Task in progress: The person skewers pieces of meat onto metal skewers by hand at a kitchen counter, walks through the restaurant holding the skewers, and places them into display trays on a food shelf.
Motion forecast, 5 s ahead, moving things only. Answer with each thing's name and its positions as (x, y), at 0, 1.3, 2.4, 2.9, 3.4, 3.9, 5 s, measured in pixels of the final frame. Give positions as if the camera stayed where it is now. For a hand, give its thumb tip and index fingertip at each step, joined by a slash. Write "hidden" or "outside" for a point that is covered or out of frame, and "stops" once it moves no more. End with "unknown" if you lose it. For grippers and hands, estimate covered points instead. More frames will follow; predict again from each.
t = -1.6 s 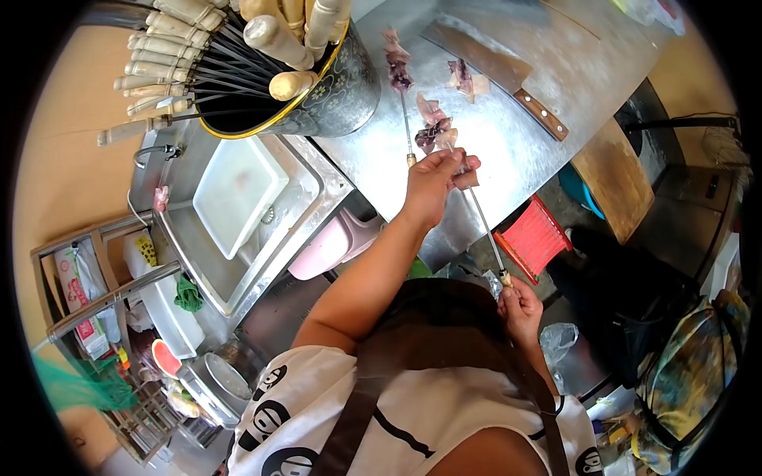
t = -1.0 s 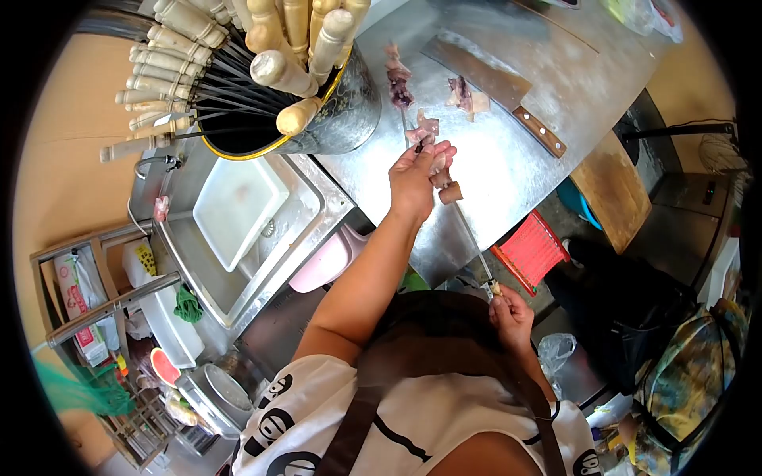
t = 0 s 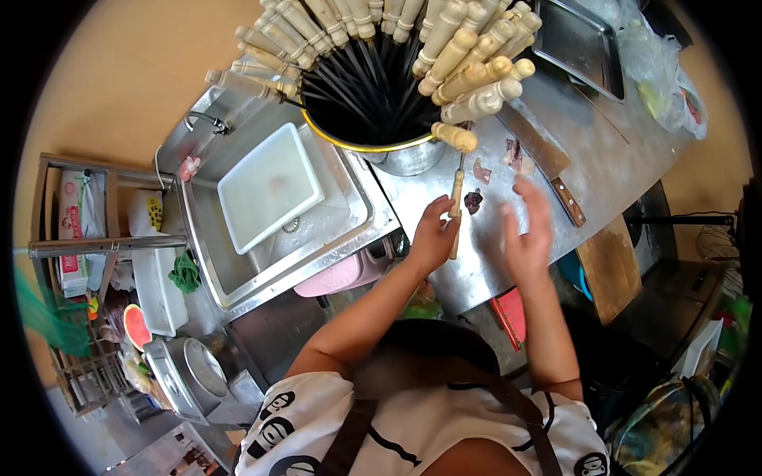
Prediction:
wood-handled metal skewer loaded with meat: (462, 158) (464, 135) stops
wood-handled metal skewer: hidden (572, 252) (591, 254) (532, 278) (501, 266) (485, 268) (493, 271)
rolled pinkish-brown meat piece: hidden hidden (524, 165) (515, 178) (484, 182) (472, 179) (479, 200)
left hand: (456, 217)/(452, 201) (477, 207)/(474, 197) (525, 175)/(526, 167) (516, 175)/(516, 173) (486, 182)/(488, 175) (472, 181)/(470, 169) (476, 190)/(484, 179)
right hand: (504, 208)/(521, 180) (560, 327)/(550, 308) (544, 327)/(546, 318) (538, 340)/(529, 343) (515, 354)/(513, 351) (506, 355)/(505, 353) (511, 352)/(512, 351)

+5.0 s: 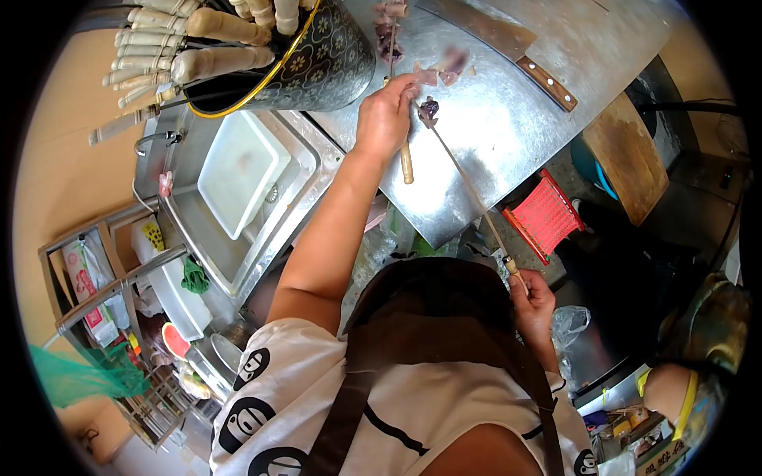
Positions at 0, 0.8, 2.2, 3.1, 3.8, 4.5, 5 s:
wood-handled metal skewer: (469, 183) (470, 181) (457, 174) (487, 172) (501, 166) (472, 176) (471, 176)
rolled pinkish-brown meat piece: (417, 105) (415, 104) (413, 91) (470, 119) (488, 123) (461, 150) (457, 148)
dark purple meat piece: (429, 108) (429, 108) (429, 108) (429, 108) (428, 104) (424, 80) (423, 87)
left hand: (409, 95)/(414, 80) (400, 86)/(399, 72) (409, 82)/(414, 76) (470, 113)/(472, 111) (425, 111)/(417, 102) (414, 82)/(422, 78) (422, 93)/(426, 89)
right hand: (512, 280)/(513, 278) (519, 278)/(518, 277) (495, 278)/(497, 274) (502, 262)/(503, 259) (519, 264)/(521, 260) (513, 283)/(513, 280) (510, 283)/(511, 281)

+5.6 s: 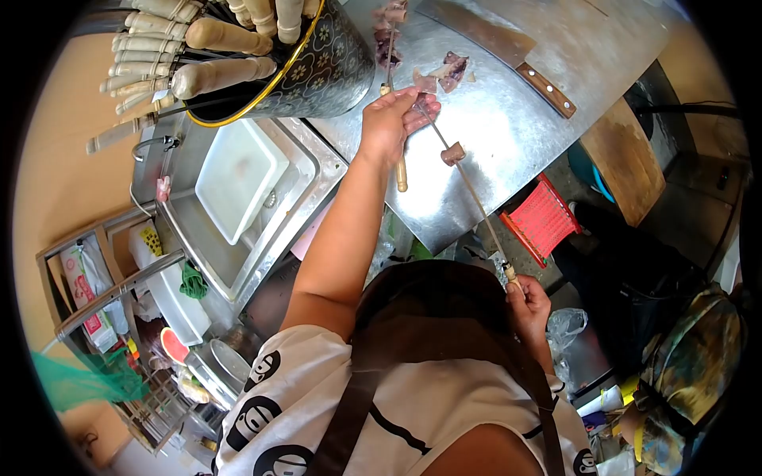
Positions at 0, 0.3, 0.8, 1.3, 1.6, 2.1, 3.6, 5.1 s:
wood-handled metal skewer: (470, 186) (470, 183) (485, 174) (486, 171) (488, 175) (473, 185) (471, 183) (464, 186)
rolled pinkish-brown meat piece: (452, 154) (451, 149) (468, 132) (469, 132) (471, 136) (459, 152) (452, 141) (444, 145)
dark purple meat piece: (421, 105) (425, 110) (456, 112) (456, 114) (457, 115) (444, 134) (439, 122) (430, 126)
pale pink meat piece: (425, 82) (425, 82) (425, 82) (417, 75) (430, 81) (421, 90) (425, 102) (414, 103)
left hand: (412, 93)/(419, 91) (419, 96)/(427, 98) (424, 87)/(406, 90) (427, 79)/(410, 79) (430, 84)/(425, 80) (416, 86)/(413, 78) (419, 92)/(410, 84) (406, 88)/(413, 86)
right hand: (509, 287)/(510, 283) (506, 282)/(507, 278) (510, 272)/(512, 267) (513, 268)/(515, 264) (518, 276)/(520, 272) (513, 286)/(515, 282) (504, 282)/(507, 277) (498, 282)/(504, 275)

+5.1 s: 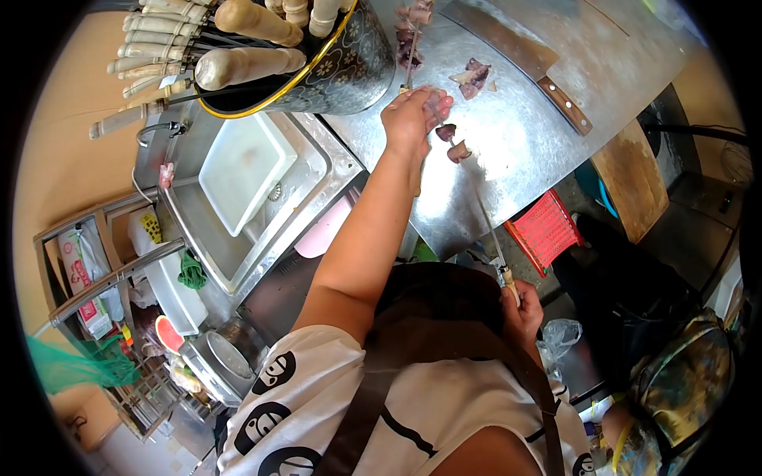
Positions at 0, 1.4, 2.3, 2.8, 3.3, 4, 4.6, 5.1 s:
wood-handled metal skewer: (479, 196) (523, 181) (504, 187) (490, 191) stops
rolled pinkish-brown meat piece: (460, 152) (511, 138) (492, 149) (474, 154) (479, 157) (481, 157) (477, 150) (472, 154)
dark purple meat piece: (446, 132) (505, 118) (481, 127) (461, 134) (466, 137) (469, 137) (464, 131) (460, 136)
pale pink meat piece: (435, 108) (503, 105) (478, 114) (456, 120) (462, 123) (466, 124) (461, 118) (456, 123)
pale pink meat piece: (470, 88) (469, 85) (455, 76) (442, 86) (442, 90) (453, 96) (454, 99) (453, 107)
left hand: (428, 92)/(434, 90) (475, 95)/(463, 89) (454, 85)/(455, 79) (444, 81)/(448, 80) (444, 91)/(442, 86) (450, 90)/(452, 87) (447, 92)/(447, 90) (441, 93)/(444, 89)
right hand: (504, 292)/(510, 285) (530, 284)/(532, 278) (523, 295)/(525, 288) (519, 294)/(521, 290) stops

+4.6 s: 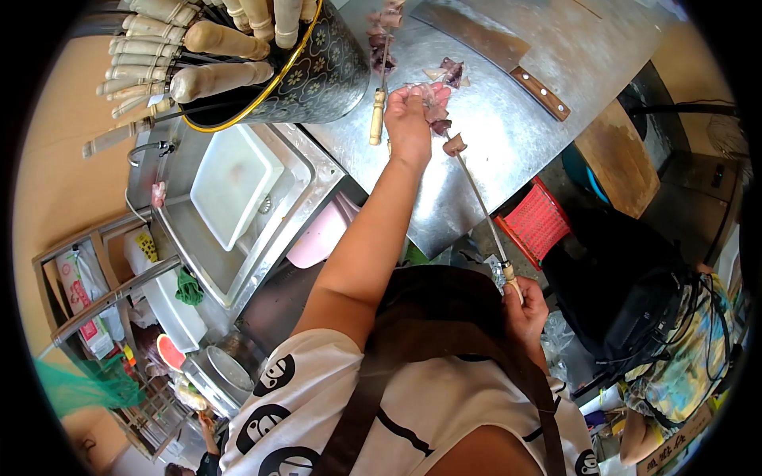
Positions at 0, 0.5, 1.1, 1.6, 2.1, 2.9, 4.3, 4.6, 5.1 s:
wood-handled metal skewer: (473, 186) (468, 186) (463, 186) (474, 185) (472, 186) (474, 189) (474, 185) (511, 174) (509, 173)
rolled pinkish-brown meat piece: (455, 145) (451, 150) (446, 149) (453, 138) (453, 144) (461, 152) (461, 154) (502, 142) (499, 140)
dark purple meat piece: (441, 127) (437, 132) (432, 132) (445, 118) (440, 119) (453, 131) (449, 137) (495, 121) (491, 122)
pale pink meat piece: (437, 115) (432, 121) (428, 120) (438, 108) (435, 107) (437, 105) (446, 123) (489, 108) (486, 108)
pale pink meat piece: (426, 96) (426, 104) (423, 107) (430, 95) (428, 96) (430, 93) (439, 107) (484, 90) (481, 91)
left hand: (419, 90)/(420, 89) (413, 92)/(416, 88) (410, 95)/(415, 97) (433, 110)/(434, 110) (451, 135)/(454, 133) (447, 122)/(450, 124) (431, 96)/(434, 95) (446, 76)/(435, 66) (435, 77)/(430, 66)
right hand: (506, 289)/(509, 285) (506, 288)/(509, 284) (501, 286)/(505, 282) (502, 282)/(505, 277) (498, 284)/(502, 278) (500, 285)/(503, 278) (502, 280)/(506, 275) (522, 273)/(525, 268) (524, 270)/(527, 265)

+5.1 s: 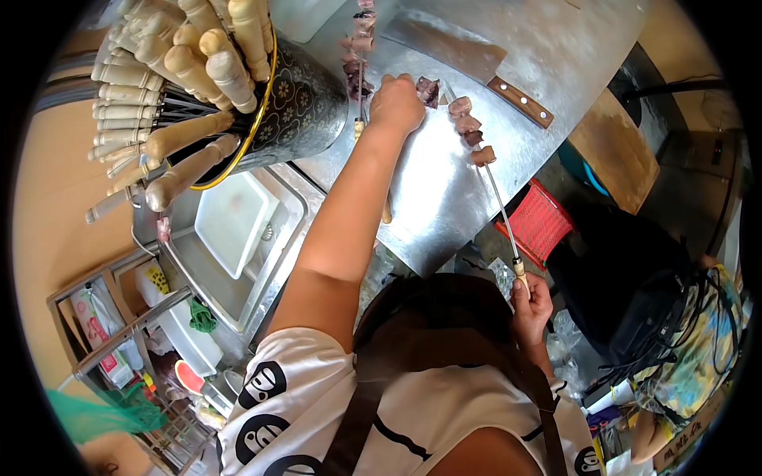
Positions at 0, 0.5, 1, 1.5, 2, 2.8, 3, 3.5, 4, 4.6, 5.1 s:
wood-handled metal skewer: (495, 188) (497, 191) (481, 200) (472, 204) (471, 208) (463, 212) (461, 211) (459, 211) (456, 206) (457, 199) (451, 203)
rolled pinkish-brown meat piece: (482, 156) (484, 157) (468, 171) (460, 172) (457, 176) (450, 176) (446, 179) (445, 177) (443, 174) (438, 163) (437, 168)
dark purple meat piece: (473, 138) (474, 139) (456, 153) (448, 155) (445, 159) (437, 159) (434, 163) (432, 160) (430, 157) (433, 147) (429, 159)
pale pink meat piece: (467, 124) (469, 126) (451, 140) (442, 142) (439, 145) (431, 146) (427, 150) (426, 147) (424, 145) (426, 132) (420, 146)
pale pink meat piece: (460, 107) (463, 109) (442, 123) (433, 125) (430, 128) (422, 127) (417, 134) (417, 134) (417, 133) (417, 122) (406, 133)
purple and white meat piece: (427, 90) (431, 85) (422, 88) (410, 98) (406, 100) (407, 109) (403, 115) (405, 121) (409, 125) (410, 108) (395, 117)
left hand: (411, 99)/(406, 88) (430, 94)/(419, 91) (416, 94)/(420, 89) (407, 98)/(413, 99) (404, 100)/(410, 101) (406, 113)/(411, 112) (392, 108)/(393, 103) (394, 112)/(402, 111) (398, 114)/(408, 116) (426, 140)/(437, 137) (399, 122)/(408, 119)
right hand: (517, 284)/(519, 279) (518, 286)/(520, 280) (510, 296)/(513, 291) (504, 298)/(506, 292) (504, 301)/(507, 296) (495, 301)/(498, 296) (497, 303)/(500, 296) unknown

